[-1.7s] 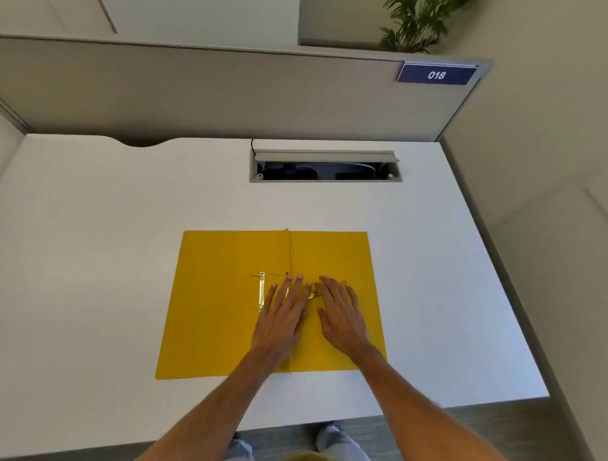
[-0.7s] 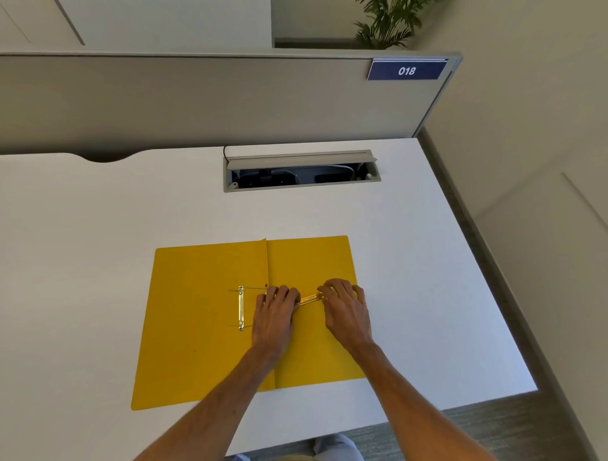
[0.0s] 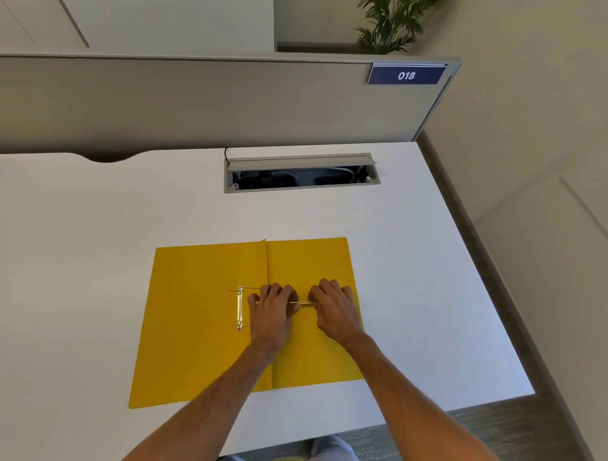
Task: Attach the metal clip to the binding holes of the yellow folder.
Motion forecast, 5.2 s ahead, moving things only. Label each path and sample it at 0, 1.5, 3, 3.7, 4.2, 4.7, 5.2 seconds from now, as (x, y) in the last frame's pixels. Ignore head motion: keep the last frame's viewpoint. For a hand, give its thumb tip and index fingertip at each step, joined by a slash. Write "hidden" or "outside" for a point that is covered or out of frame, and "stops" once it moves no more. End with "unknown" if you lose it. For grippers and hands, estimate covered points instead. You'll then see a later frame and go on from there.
gold metal clip bar: (302, 303) (268, 308) (274, 302) (266, 306) stops
left hand: (300, 303)/(295, 296) (261, 318)/(264, 293) (268, 327)/(271, 306) (260, 292)/(264, 284) (263, 292)/(266, 283) (257, 293)/(260, 275) (247, 322)/(258, 300)
right hand: (320, 301)/(312, 295) (278, 314)/(276, 309) (276, 304)/(277, 297) (270, 305)/(270, 300) (269, 305)/(268, 300) (269, 307)/(270, 302) (274, 304)/(272, 303)

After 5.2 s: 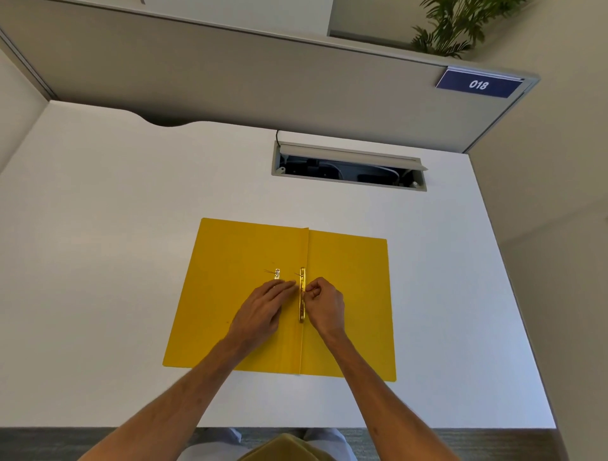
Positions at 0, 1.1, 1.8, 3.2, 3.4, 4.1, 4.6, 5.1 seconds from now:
left hand: (281, 305)/(295, 285) (297, 308)/(303, 290) (306, 308)/(303, 293) (303, 305)/(302, 292) (299, 307)/(303, 290) (297, 308)/(304, 289) (289, 312)/(303, 291) (296, 307)/(303, 292)
right hand: (310, 293)/(307, 291) (301, 314)/(304, 304) (308, 321)/(304, 320) (316, 268)/(315, 270) (316, 264)/(316, 268) (303, 258)/(304, 260) (300, 256)/(302, 257) (312, 249)/(318, 253)

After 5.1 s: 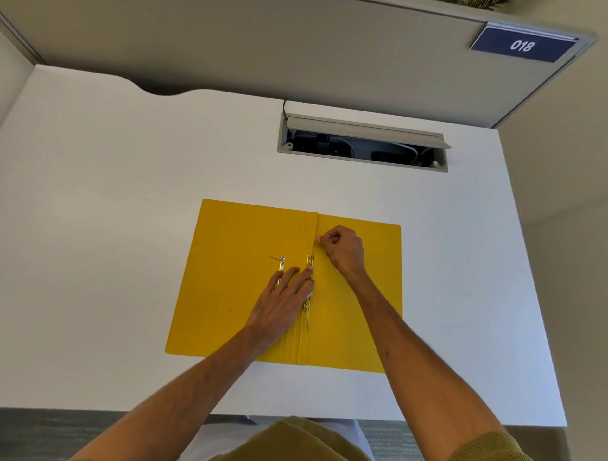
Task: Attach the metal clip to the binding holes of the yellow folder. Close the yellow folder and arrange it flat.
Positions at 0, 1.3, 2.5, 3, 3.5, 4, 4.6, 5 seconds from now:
yellow folder: (293, 286) (298, 286) (356, 311) (371, 297) (364, 297) (367, 289) (364, 291) (361, 282)
left hand: (301, 296)/(309, 281) (201, 275)/(187, 260) (354, 258)/(355, 247) (364, 312)/(361, 279) (354, 317)/(353, 286) (353, 310)/(347, 279) (330, 291)/(323, 277) (316, 286)/(310, 268)
right hand: (320, 236)/(326, 239) (229, 295)/(238, 273) (373, 277)/(369, 271) (426, 306)/(429, 297) (385, 327)/(395, 300) (367, 321)/(374, 292) (385, 325)/(407, 302) (408, 300)/(428, 284)

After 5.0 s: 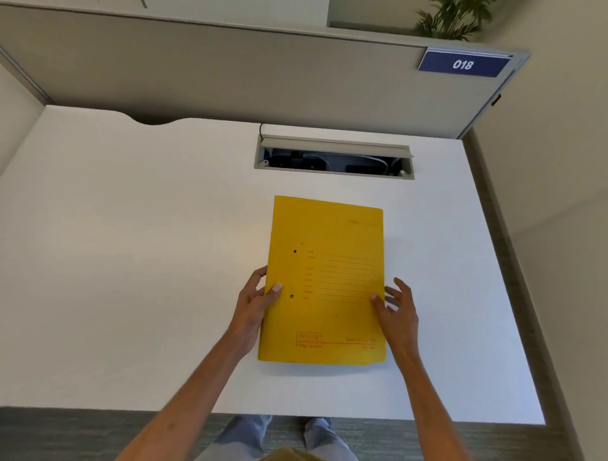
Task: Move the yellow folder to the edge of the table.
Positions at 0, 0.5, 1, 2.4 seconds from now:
yellow folder: (326, 280) (253, 254) (201, 195) (203, 166)
left hand: (279, 283)/(276, 269) (198, 257)/(192, 246) (146, 190)/(144, 185) (174, 174)/(160, 160)
right hand: (371, 296)/(391, 281) (291, 257)/(299, 248) (237, 195)/(236, 194) (229, 176)/(246, 159)

